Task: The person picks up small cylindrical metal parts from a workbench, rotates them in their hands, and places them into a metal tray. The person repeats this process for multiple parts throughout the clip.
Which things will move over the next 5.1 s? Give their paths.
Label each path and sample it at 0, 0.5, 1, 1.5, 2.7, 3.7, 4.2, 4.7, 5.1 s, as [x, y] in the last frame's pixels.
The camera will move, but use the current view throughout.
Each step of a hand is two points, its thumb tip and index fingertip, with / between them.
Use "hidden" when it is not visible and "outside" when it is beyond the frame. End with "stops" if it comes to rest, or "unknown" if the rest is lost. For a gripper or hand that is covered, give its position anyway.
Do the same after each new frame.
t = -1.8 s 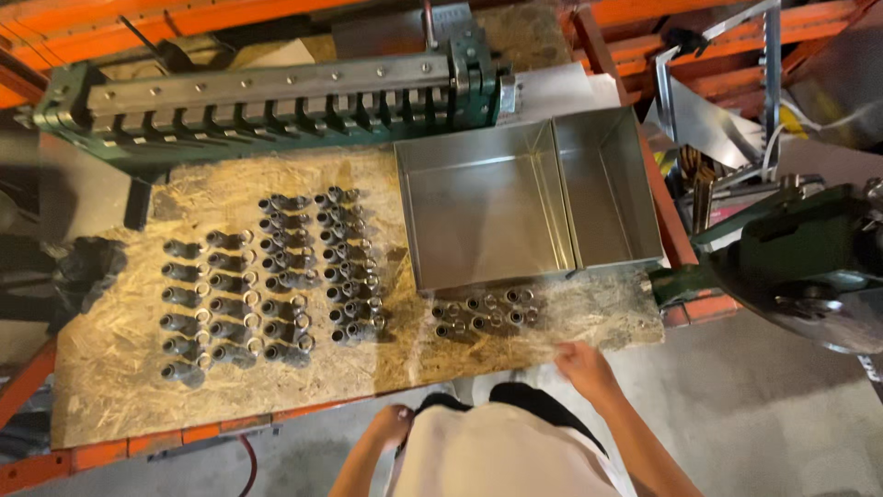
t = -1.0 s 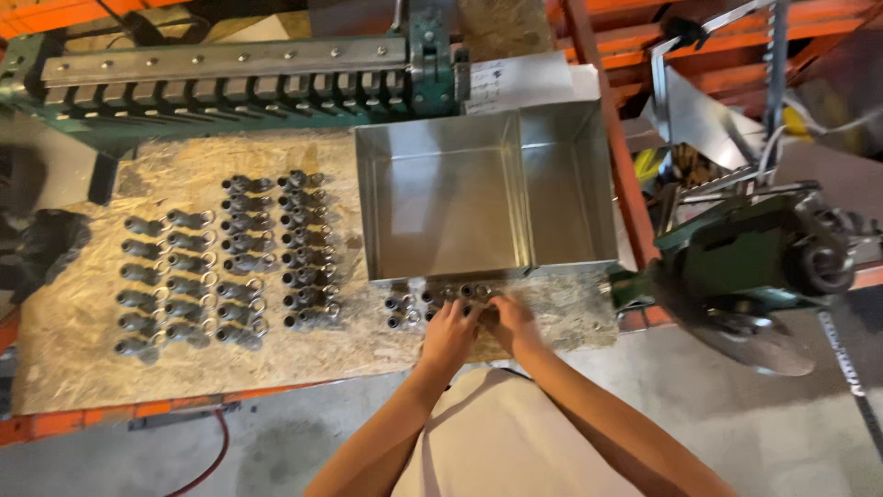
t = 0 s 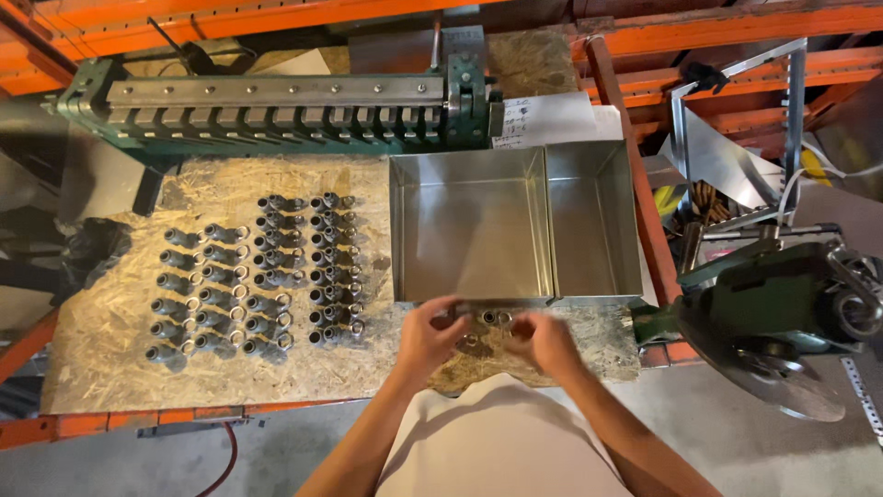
cylindrical metal fitting: [446, 318] [472, 300] [467, 315] [468, 312] [458, 295] [452, 290] [465, 301] [484, 311] [500, 317]
thin metal lock ring: [512, 331] [494, 298] [484, 314] [488, 310] [477, 294] [470, 289] [479, 299] hidden hidden
left hand: [470, 326]/[462, 300] [481, 311]/[475, 288] [472, 298]/[479, 304] [480, 329]/[476, 297] [468, 312]/[465, 277] [463, 309]/[462, 274] [472, 318]/[471, 288] [474, 320]/[489, 300] [499, 310]/[485, 290]
right hand: [504, 345]/[513, 334] [495, 323]/[499, 291] [493, 327]/[486, 297] [495, 332]/[489, 297] [505, 289]/[483, 275] [500, 297]/[495, 247] [484, 310]/[486, 265] [500, 306]/[482, 296] [487, 335]/[498, 308]

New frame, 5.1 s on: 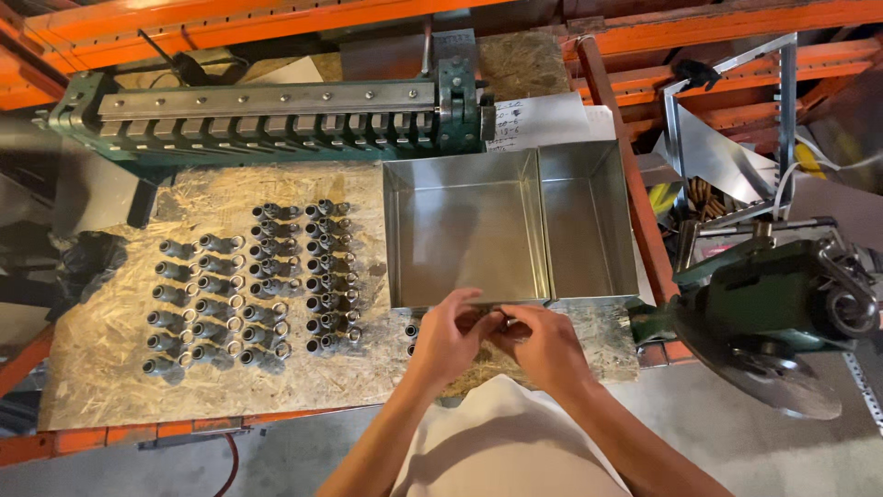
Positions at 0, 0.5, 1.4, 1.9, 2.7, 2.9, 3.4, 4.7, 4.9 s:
cylindrical metal fitting: [497, 319] [519, 275] [550, 213] stops
cylindrical metal fitting: [485, 320] [485, 320] [485, 320] [496, 317] [448, 330] [458, 319] [462, 307] stops
thin metal lock ring: [502, 318] [502, 318] [502, 318] [510, 314] [488, 313] [483, 312] [478, 306] [473, 313] [476, 313]
left hand: [496, 312]/[482, 292] [442, 378]/[450, 375] [461, 360]/[456, 365] [493, 349]/[489, 331] [465, 339]/[457, 320] [461, 328]/[451, 309] [472, 315]/[465, 296] [467, 332]/[466, 299] [467, 329]/[465, 297]
right hand: [484, 337]/[495, 309] [564, 224]/[571, 226] [547, 315]/[542, 303] [495, 319]/[500, 308] [491, 340]/[496, 317] [483, 331]/[483, 306] [486, 331]/[482, 292] [483, 313]/[476, 321] [482, 294]/[479, 329]

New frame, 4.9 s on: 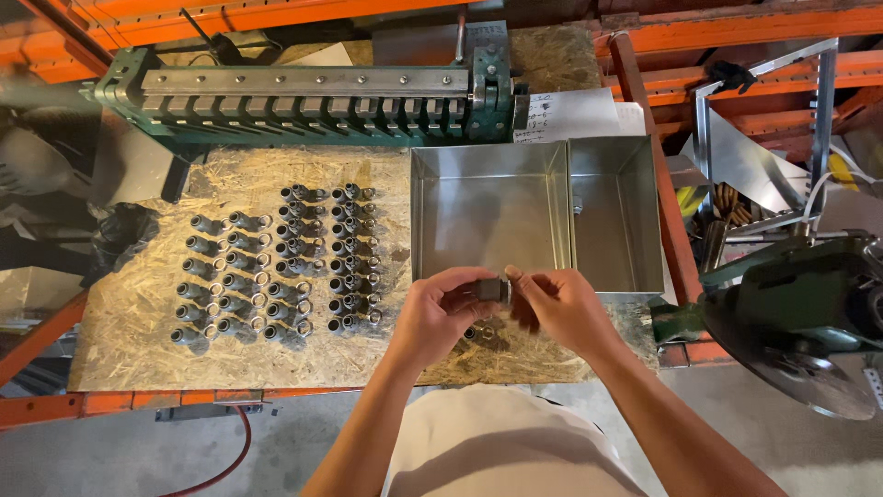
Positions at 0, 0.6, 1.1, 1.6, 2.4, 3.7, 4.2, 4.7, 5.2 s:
cylindrical metal fitting: [490, 290] [484, 285] [482, 285] [473, 282] [487, 301] [585, 204] stops
thin metal lock ring: [506, 290] [502, 285] [498, 285] [490, 282] hidden hidden hidden hidden hidden
left hand: [494, 308]/[493, 277] [493, 302]/[487, 271] [489, 300]/[483, 269] [482, 299]/[475, 269] [504, 310]/[493, 286] [455, 345]/[461, 342] [478, 339]/[481, 334] [472, 340]/[476, 331] [468, 343]/[469, 341]
right hand: [511, 273]/[506, 308] [520, 261]/[503, 302] [530, 261]/[496, 275] [506, 286]/[499, 255] [502, 327]/[496, 296] [578, 225]/[589, 212] [494, 317]/[491, 328] [476, 326]/[491, 311] [485, 333]/[492, 338]

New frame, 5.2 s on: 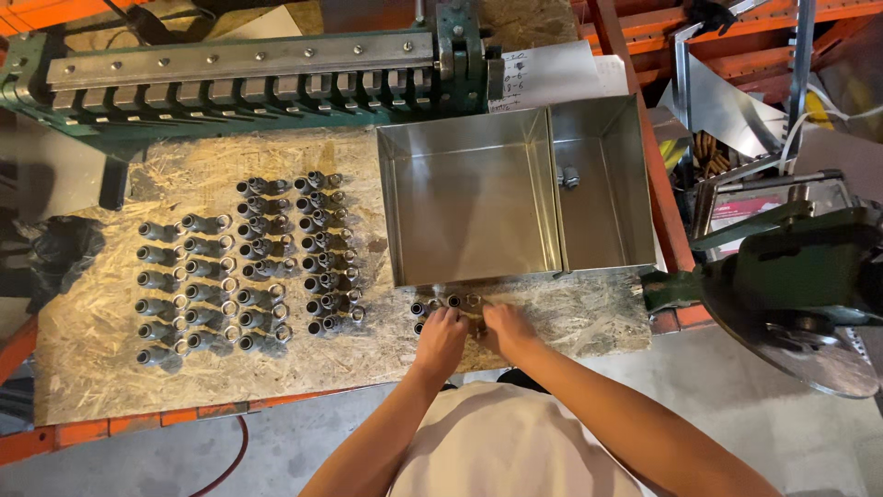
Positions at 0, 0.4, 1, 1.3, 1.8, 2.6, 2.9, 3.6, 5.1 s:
cylindrical metal fitting: hidden [468, 309] [472, 296] [474, 297] [475, 302] [481, 299] [481, 300] [483, 301] [486, 313]
left hand: [459, 330]/[460, 328] [479, 323]/[471, 300] [480, 297]/[480, 283] [475, 291]/[478, 284] [479, 302]/[478, 286] [490, 325]/[484, 289] [490, 322]/[484, 286] [491, 322]/[484, 287] [489, 328]/[494, 302]
right hand: [475, 315]/[482, 319] [496, 322]/[499, 309] [499, 318]/[493, 284] [501, 319]/[496, 285] [503, 326]/[496, 290] [504, 298]/[494, 287] [506, 294]/[494, 294] [506, 314]/[498, 281] [496, 295]/[495, 329]

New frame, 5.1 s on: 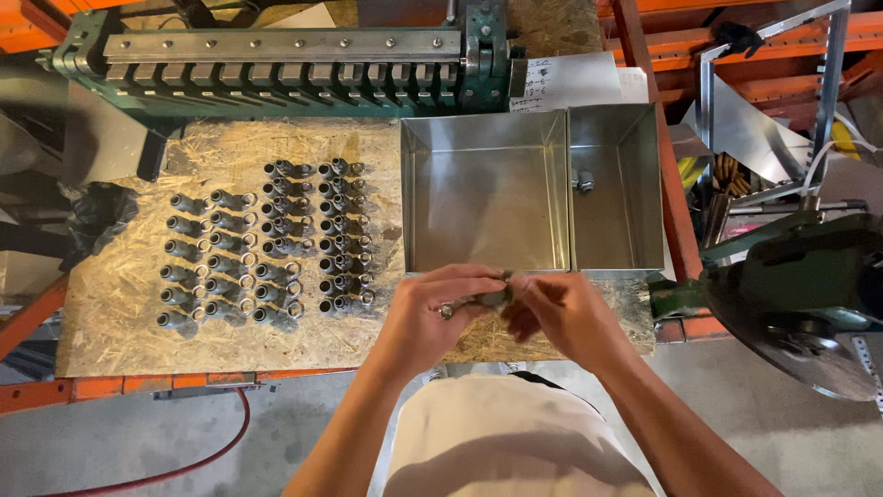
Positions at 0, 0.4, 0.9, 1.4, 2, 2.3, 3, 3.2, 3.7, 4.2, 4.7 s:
cylindrical metal fitting: [493, 294] [493, 291] [482, 284] [482, 284] [515, 299] [517, 288] [552, 267] [552, 258] [600, 204] [600, 185] [598, 179]
left hand: [495, 308]/[501, 282] [500, 311]/[500, 278] [490, 300]/[488, 266] [488, 298]/[487, 268] [501, 308]/[517, 295] [517, 307]/[518, 278] [535, 292]/[542, 271] [535, 285]/[544, 260] [535, 263]/[521, 242] [474, 327]/[481, 324] [460, 331]/[465, 329]
right hand: [503, 278]/[500, 313] [518, 266]/[505, 272] [531, 262]/[507, 314] [534, 268]/[526, 224] [522, 291]/[507, 291] [526, 288]/[513, 280] [544, 264]/[524, 278] [544, 261]/[524, 266] [572, 222]/[573, 209] [592, 182]/[605, 192] [603, 194]/[610, 195]

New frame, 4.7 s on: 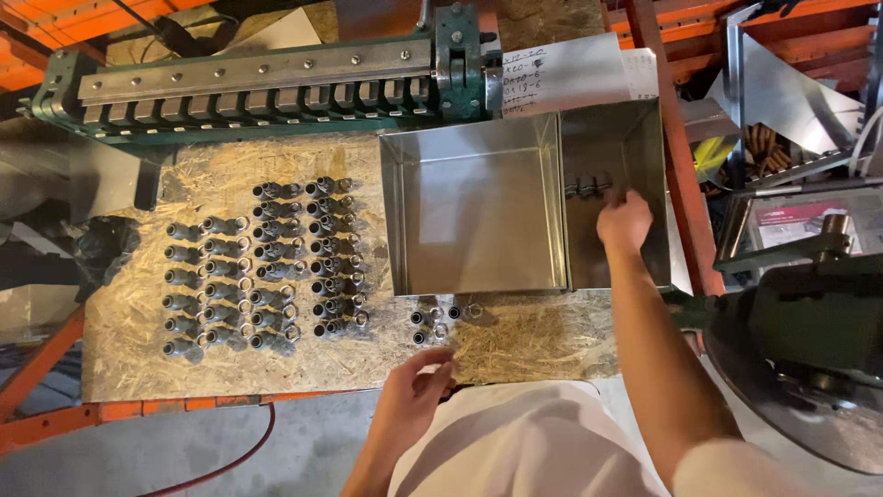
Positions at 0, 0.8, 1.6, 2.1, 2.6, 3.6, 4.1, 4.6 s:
cylindrical metal fitting: [455, 312] [455, 312] [425, 327] [452, 333] [452, 348] [451, 343] [438, 336] [441, 331]
thin metal lock ring: [475, 311] hidden [482, 318] [470, 338] [456, 370] [453, 367] [447, 355] [448, 349]
left hand: [450, 366]/[457, 362] [465, 318]/[466, 310] [431, 338]/[427, 316] [453, 360]/[449, 324] [450, 358]/[455, 332] [451, 371]/[449, 327] [442, 363]/[434, 318] [447, 359]/[437, 319]
right hand: [613, 195]/[622, 194] [477, 299]/[484, 291] [480, 323]/[491, 305] [487, 358]/[487, 319] [474, 379]/[474, 345] [471, 334]/[470, 373] [495, 365]/[479, 287] [484, 347]/[477, 285]

